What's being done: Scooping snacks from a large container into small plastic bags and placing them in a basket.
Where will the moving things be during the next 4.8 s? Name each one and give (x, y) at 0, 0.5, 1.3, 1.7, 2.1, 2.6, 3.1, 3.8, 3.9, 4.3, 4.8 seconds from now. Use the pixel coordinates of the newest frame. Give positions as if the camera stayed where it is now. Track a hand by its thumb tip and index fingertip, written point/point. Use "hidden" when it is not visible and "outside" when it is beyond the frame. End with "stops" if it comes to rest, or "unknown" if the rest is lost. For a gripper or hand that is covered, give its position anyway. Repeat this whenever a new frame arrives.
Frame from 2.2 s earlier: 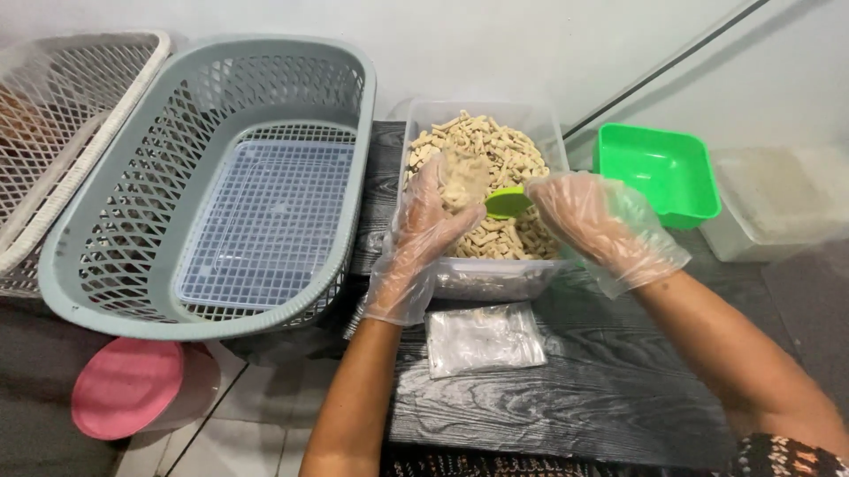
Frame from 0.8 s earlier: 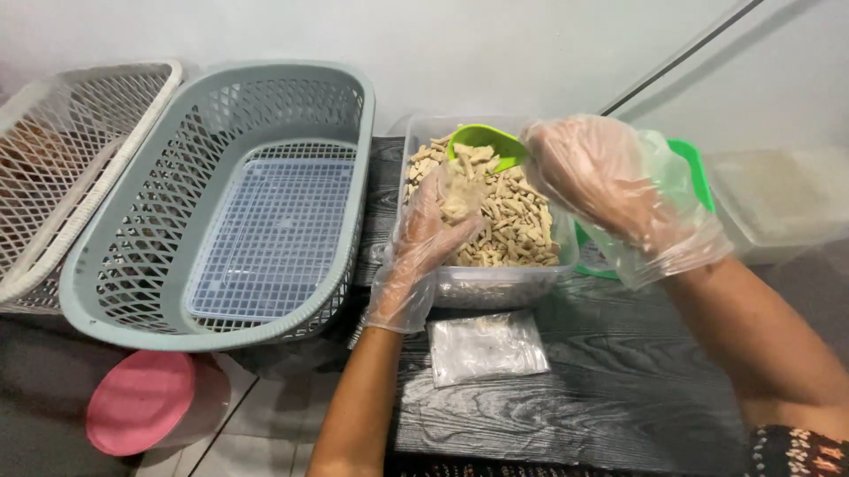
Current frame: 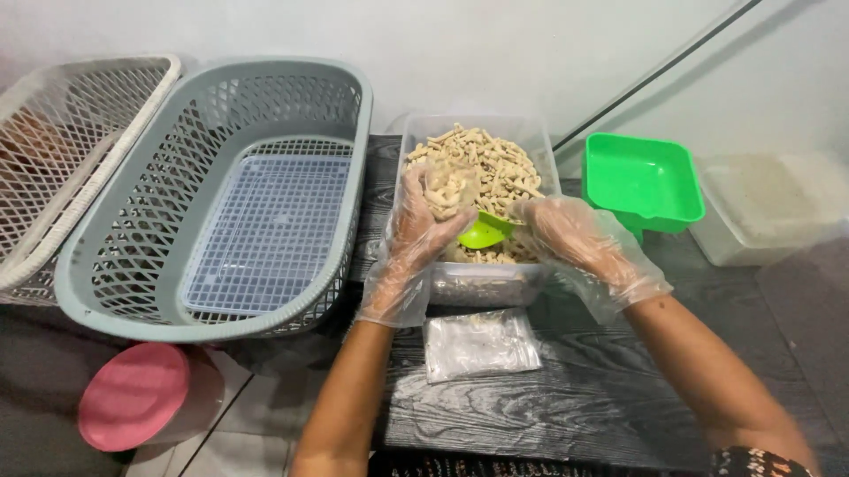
small clear plastic snack bag: (448, 192) (454, 200) (457, 215) (466, 225) (469, 230) (471, 206) (461, 207) (476, 199) (495, 186) (607, 125) (652, 168)
left hand: (478, 213)/(434, 170) (494, 235)/(456, 163) (492, 252)/(493, 194) (483, 253)/(487, 206) (481, 257)/(485, 223) (495, 247)/(489, 211) (506, 239)/(488, 203) (503, 254)/(485, 204) (492, 244)/(485, 218) (474, 227)/(472, 219) (477, 225)/(477, 219)
right hand: (491, 220)/(490, 190) (475, 199)/(477, 194) (474, 192)/(461, 186) (486, 198)/(478, 200) (464, 223)/(450, 209) (493, 169)/(498, 168) (490, 206)/(476, 190) (504, 172)/(500, 172) (535, 156)/(530, 155) (688, 99)/(681, 93) (710, 173)/(704, 171)

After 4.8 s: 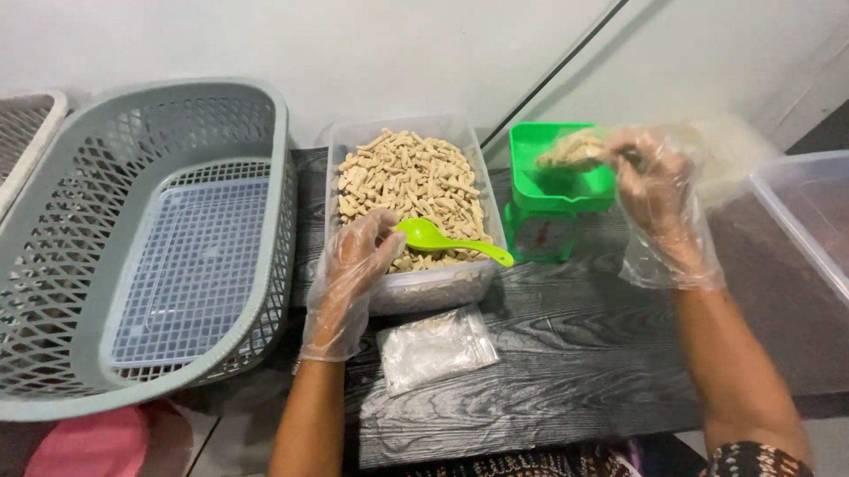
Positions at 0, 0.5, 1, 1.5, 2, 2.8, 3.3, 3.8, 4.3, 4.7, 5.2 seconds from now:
small clear plastic snack bag: (573, 151) (565, 179) (563, 179) (563, 179) (561, 177) (606, 142) (476, 339) (482, 381) (480, 393) (480, 387) (474, 388)
left hand: (400, 235)/(402, 228) (412, 239)/(402, 224) (405, 240)/(394, 227) (402, 239)/(393, 225) (405, 238)/(394, 224) (401, 231)/(399, 221) (492, 372)/(490, 311) (495, 404)/(499, 364) (493, 419)/(494, 380) (495, 410)/(497, 374) (493, 413)/(499, 366)
right hand: (619, 152)/(612, 152) (606, 204)/(617, 207) (650, 276)/(661, 275) (623, 272)/(630, 262) (595, 190)/(597, 183) (707, 99)/(703, 104) (510, 311)/(513, 320) (503, 353)/(484, 352) (507, 391)/(483, 373) (487, 383)/(494, 372) (485, 397)/(474, 378)

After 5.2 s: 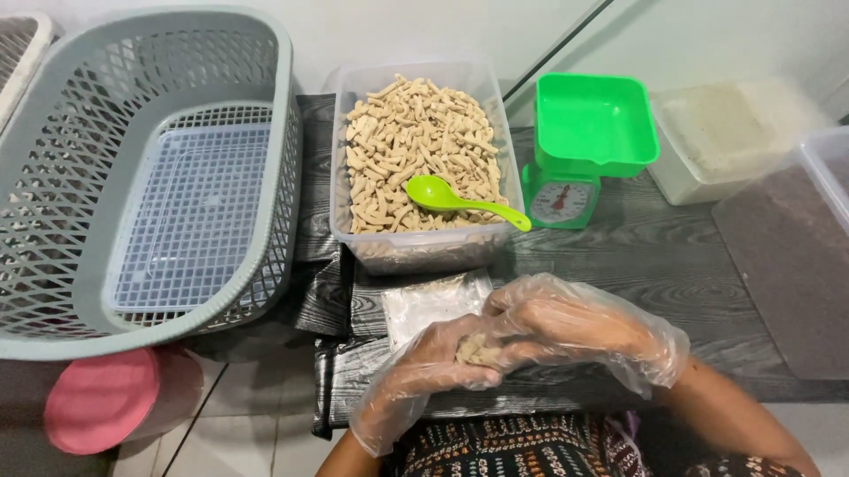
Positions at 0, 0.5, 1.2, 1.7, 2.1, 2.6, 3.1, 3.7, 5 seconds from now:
small clear plastic snack bag: (479, 351) (482, 349) (465, 329) (467, 348) (463, 356) (465, 360) (460, 354) (462, 353) (470, 349)
left hand: (499, 378)/(509, 331) (498, 378)/(502, 331) (476, 343)/(469, 307) (477, 372)/(482, 340) (475, 375)/(478, 343) (479, 382)/(487, 351) (481, 375)/(493, 342) (484, 364)/(488, 339) (491, 375)/(493, 342)
right hand: (493, 362)/(482, 342) (506, 349)/(487, 324) (461, 198)/(456, 171) (503, 340)/(485, 321) (487, 346)/(473, 327) (479, 363)/(467, 344) (476, 360)/(495, 356) (481, 364)/(483, 352) (514, 342)/(502, 349)

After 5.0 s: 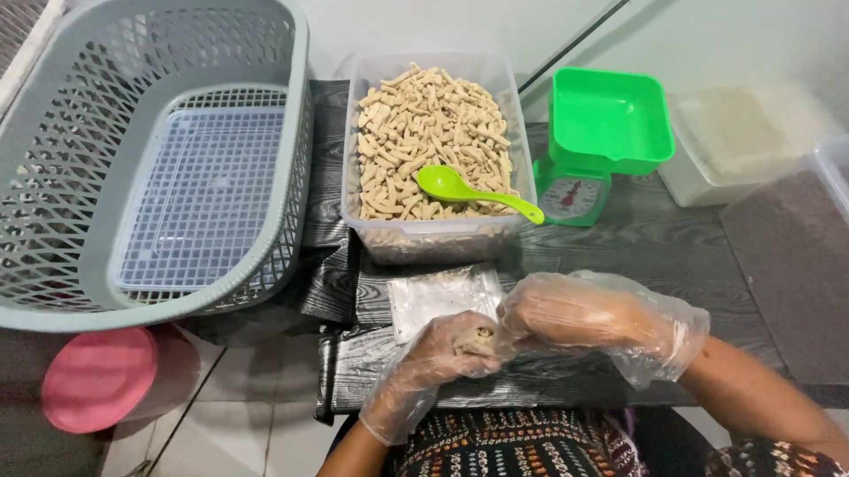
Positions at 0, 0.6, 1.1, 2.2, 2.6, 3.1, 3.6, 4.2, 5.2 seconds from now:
left hand: (496, 367)/(499, 335) (488, 360)/(492, 330) (484, 341)/(491, 320) (487, 342)/(498, 329) (462, 334)/(470, 328) (460, 328)/(465, 328) (466, 327)/(471, 326) (470, 331)/(473, 329) (497, 369)/(473, 310)
right hand: (522, 335)/(509, 341) (487, 203)/(469, 165) (493, 326)/(495, 326) (505, 333)/(496, 334) (504, 330)/(502, 333) (499, 335)/(500, 339) (503, 334)/(502, 341) (506, 333)/(505, 343) (495, 335)/(486, 314)

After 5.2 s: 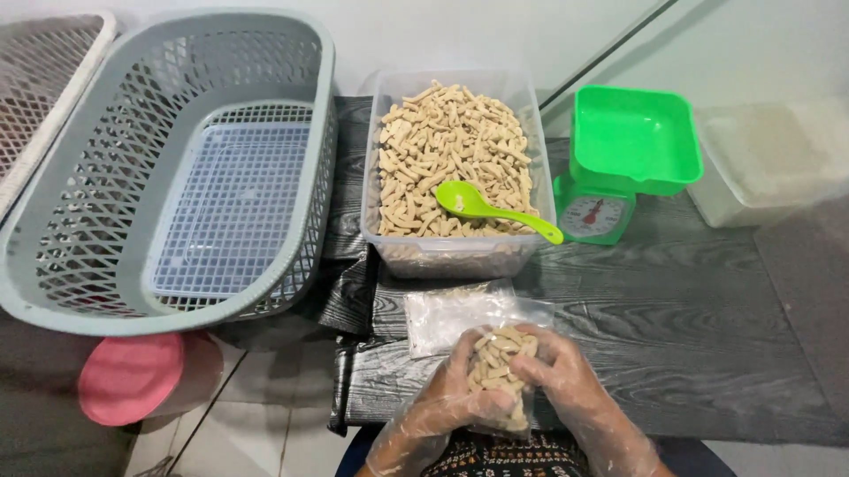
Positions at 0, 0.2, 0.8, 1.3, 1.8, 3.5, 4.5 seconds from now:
small clear plastic snack bag: (500, 371) (505, 359) (488, 354) (403, 287) (208, 107) (292, 141) (292, 141)
small clear plastic snack bag: hidden hidden hidden hidden hidden (449, 315) (504, 318)
left hand: (511, 394)/(489, 329) (510, 405)/(491, 339) (447, 372)/(447, 345) (308, 353)/(280, 320) (268, 309)/(254, 301) (382, 329)/(365, 311) (525, 362)/(509, 278)
right hand: (511, 356)/(502, 332) (519, 349)/(507, 321) (543, 338)/(540, 342) (461, 236)/(440, 239) (199, 48)/(219, 77) (496, 325)/(490, 301) (540, 334)/(535, 325)

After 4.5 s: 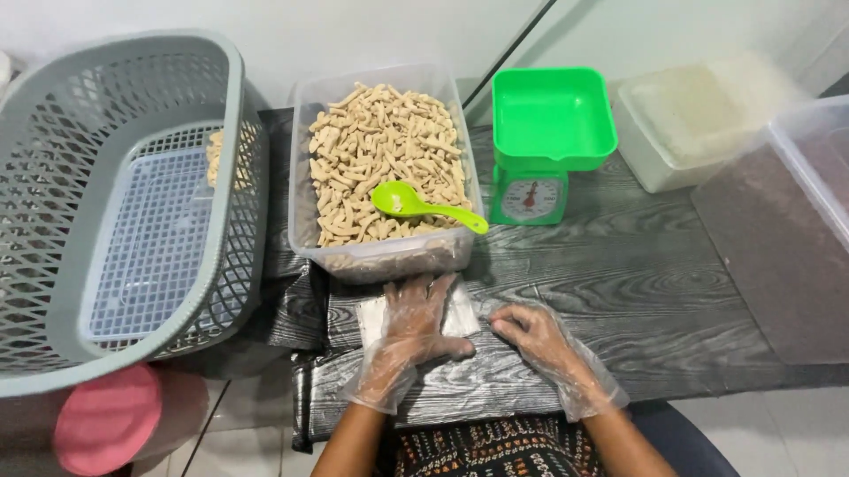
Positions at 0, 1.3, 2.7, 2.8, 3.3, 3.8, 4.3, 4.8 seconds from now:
lime green plastic scoop: (413, 204) (413, 204) (341, 126) (351, 136) (403, 161) (409, 88) (394, 109) (405, 118)
small clear plastic snack bag: (454, 313) (431, 322) (315, 169) (314, 174) (315, 176) (341, 171) (344, 167) (348, 166)
left hand: (475, 354)/(453, 272) (473, 362)/(436, 300) (341, 179)/(287, 152) (341, 179)/(286, 152) (350, 179)/(285, 142) (374, 179)/(315, 134) (384, 178)/(319, 128) (386, 183)/(315, 133)
right hand: (493, 323)/(489, 315) (438, 351)/(437, 354) (374, 154)/(379, 161) (391, 158)/(396, 167) (437, 161)/(449, 178) (456, 94)/(444, 90) (510, 158)/(507, 158) (430, 150)/(424, 146)

